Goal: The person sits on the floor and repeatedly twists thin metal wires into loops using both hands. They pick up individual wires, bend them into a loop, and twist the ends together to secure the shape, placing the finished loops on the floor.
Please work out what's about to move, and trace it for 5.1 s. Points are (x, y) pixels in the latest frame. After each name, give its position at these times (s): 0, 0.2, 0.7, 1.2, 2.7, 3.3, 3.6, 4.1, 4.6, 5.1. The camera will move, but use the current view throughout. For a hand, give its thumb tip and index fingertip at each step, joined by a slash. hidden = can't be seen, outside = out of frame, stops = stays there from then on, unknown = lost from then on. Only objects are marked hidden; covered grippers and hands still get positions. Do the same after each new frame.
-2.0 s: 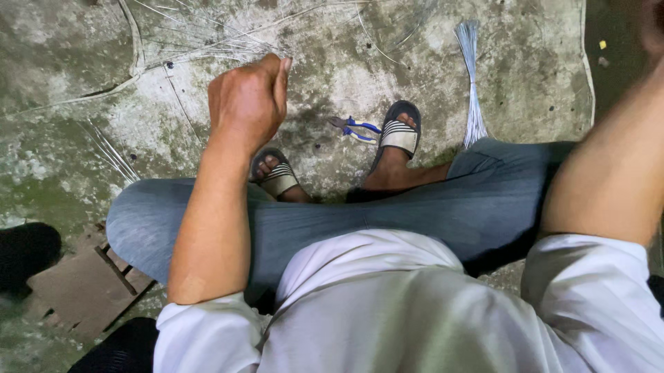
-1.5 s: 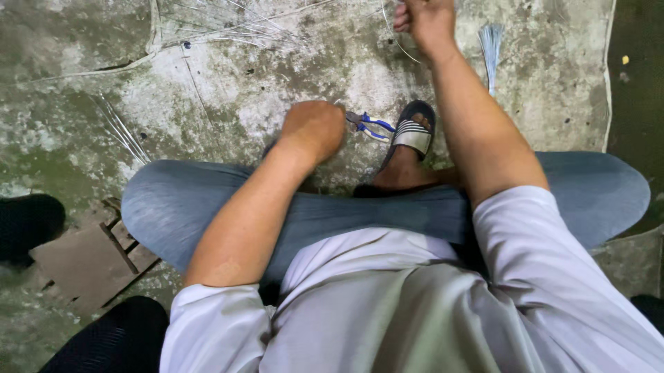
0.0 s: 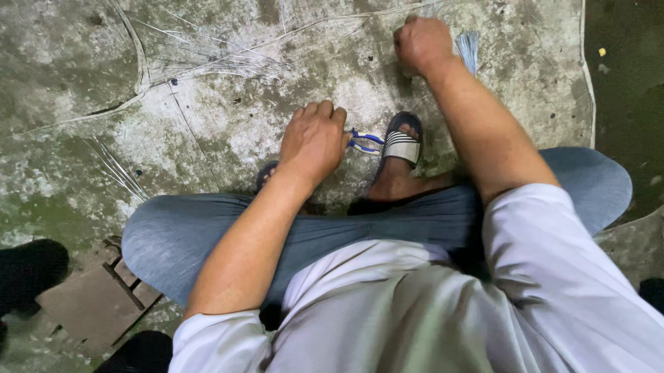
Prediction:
thin metal wire: hidden (414, 32) (392, 56) (270, 100) (329, 168) (387, 88) (391, 87) (385, 92) (385, 95) (342, 126)
left hand: (344, 134)/(339, 121) (360, 109)/(349, 77) (362, 101)/(369, 85) (205, 59)/(215, 45) (300, 70)/(310, 57) (371, 110)/(373, 102) (371, 111)/(376, 111) (371, 111)/(376, 110) (373, 109)/(379, 107) (338, 82)/(347, 77)
right hand: (395, 42)/(397, 41) (428, 31)/(434, 33) (396, 117)/(400, 92) (362, 133)/(362, 141) (361, 145)/(346, 140) (383, 94)/(382, 95) (385, 100)/(389, 80) (385, 96)/(389, 80) (385, 96)/(391, 84) (351, 134)/(349, 119)

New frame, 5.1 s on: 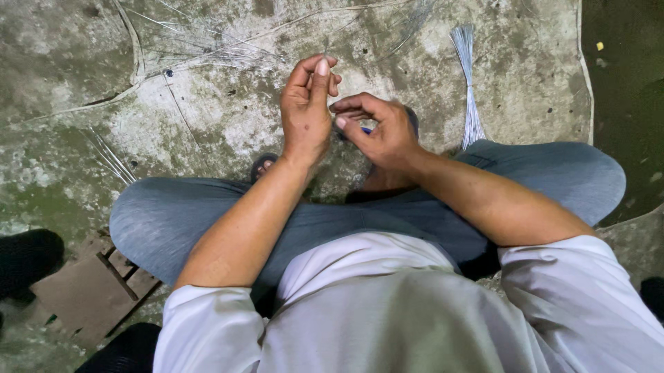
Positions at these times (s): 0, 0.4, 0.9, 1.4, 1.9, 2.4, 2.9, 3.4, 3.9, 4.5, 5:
thin metal wire: (332, 112) (339, 115) (340, 119) (345, 105) (343, 101) (345, 94) (386, 74) (378, 103) (377, 104) (373, 107) (368, 97)
left hand: (327, 66)/(337, 62) (326, 69)/(337, 70) (273, 59)/(286, 67) (225, 71)/(235, 80) (194, 75)/(204, 83) (198, 68)/(208, 77) (325, 86)/(318, 74) (370, 107)/(373, 101) (369, 103)/(371, 98) (369, 110)/(363, 112) (364, 108)/(359, 114)
right hand: (341, 121)/(339, 106) (342, 117)/(338, 116) (359, 125)/(361, 122) (416, 110)/(428, 106) (429, 104)/(445, 100) (428, 104)/(436, 99) (409, 81)/(414, 80) (383, 111)/(384, 109) (385, 106)/(382, 109) (380, 115)/(383, 116) (385, 115)/(380, 107)

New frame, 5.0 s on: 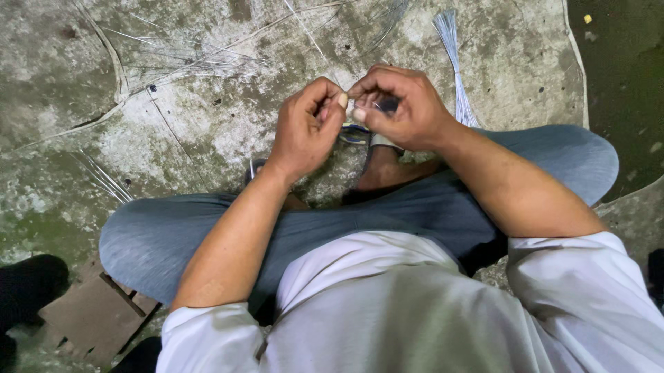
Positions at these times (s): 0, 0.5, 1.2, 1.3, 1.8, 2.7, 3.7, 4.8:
thin metal wire: (344, 91) (354, 107) (356, 104) (356, 106) (354, 105) (351, 98) (405, 65) (278, 42)
left hand: (342, 103)/(338, 109) (349, 112)/(347, 117) (347, 110)/(345, 107) (351, 112)/(348, 108) (347, 110)/(344, 114) (339, 109)/(345, 92) (345, 103)/(341, 107) unknown
right hand: (363, 107)/(358, 100) (365, 114)/(363, 109) (371, 108)/(365, 108) (369, 107)/(365, 109) (362, 112)/(362, 108) (361, 102)/(364, 99) (482, 9)/(485, 17) (293, 21)/(289, 26)

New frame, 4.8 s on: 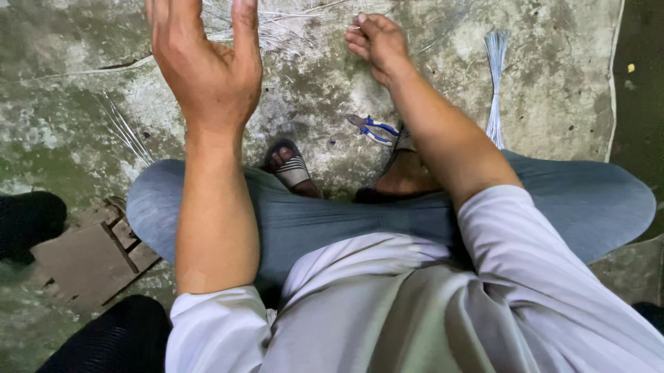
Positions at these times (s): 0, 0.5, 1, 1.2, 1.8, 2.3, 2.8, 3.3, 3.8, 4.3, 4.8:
thin metal wire: hidden hidden hidden (451, 28) (427, 29) (392, 65) (361, 80) (338, 47) (366, 23) (354, 152) (403, 58)
right hand: (358, 8)/(352, 12) (406, 46)/(406, 40) (431, 52)/(427, 39) (423, 45)/(415, 45) (355, 53)/(354, 53) (402, 47)/(402, 48) (373, 137)/(363, 117) (465, 63)/(464, 53) (412, 78)/(404, 55) (366, 132)/(353, 126) (401, 63)/(400, 54)

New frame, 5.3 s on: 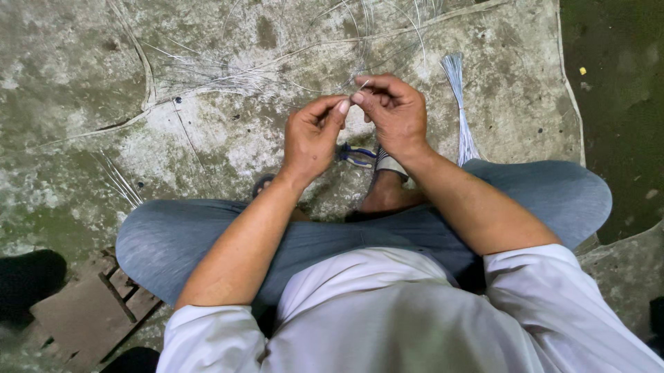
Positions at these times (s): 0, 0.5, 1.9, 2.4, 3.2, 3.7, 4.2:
thin metal wire: (358, 90) (353, 93) (320, 134) (307, 119) (306, 113) (348, 97) (349, 110)
left hand: (346, 107)/(351, 102) (346, 106)/(350, 102) (298, 79)/(311, 78) (195, 88)/(207, 90) (210, 87)/(220, 83) (312, 104)/(288, 91) (345, 113)/(334, 105)
right hand: (356, 97)/(356, 85) (355, 95)/(358, 78) (328, 139)/(326, 138) (375, 123)/(381, 116) (376, 113)/(378, 112) (370, 99)/(373, 100) (356, 112)/(358, 113)

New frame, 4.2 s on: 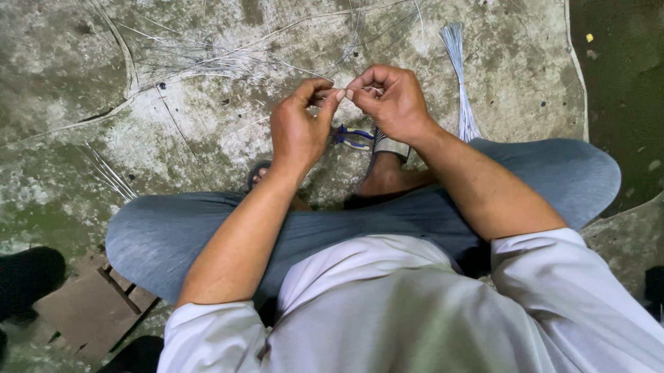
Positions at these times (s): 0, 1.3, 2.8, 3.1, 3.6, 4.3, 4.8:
thin metal wire: (343, 90) (348, 100) (348, 106) (351, 98) (349, 99) (348, 129) (357, 99)
left hand: (340, 95)/(327, 86) (342, 99)/(337, 103) (347, 109)/(343, 117) (351, 108)/(346, 105) (351, 111)/(350, 105) (347, 127)/(347, 139) (346, 108)/(352, 94)
right hand: (351, 92)/(353, 94) (351, 103)/(356, 104) (361, 117)/(364, 109) (365, 101)/(365, 105) (368, 105)/(365, 109) (360, 134)/(364, 128) (365, 99)/(373, 95)

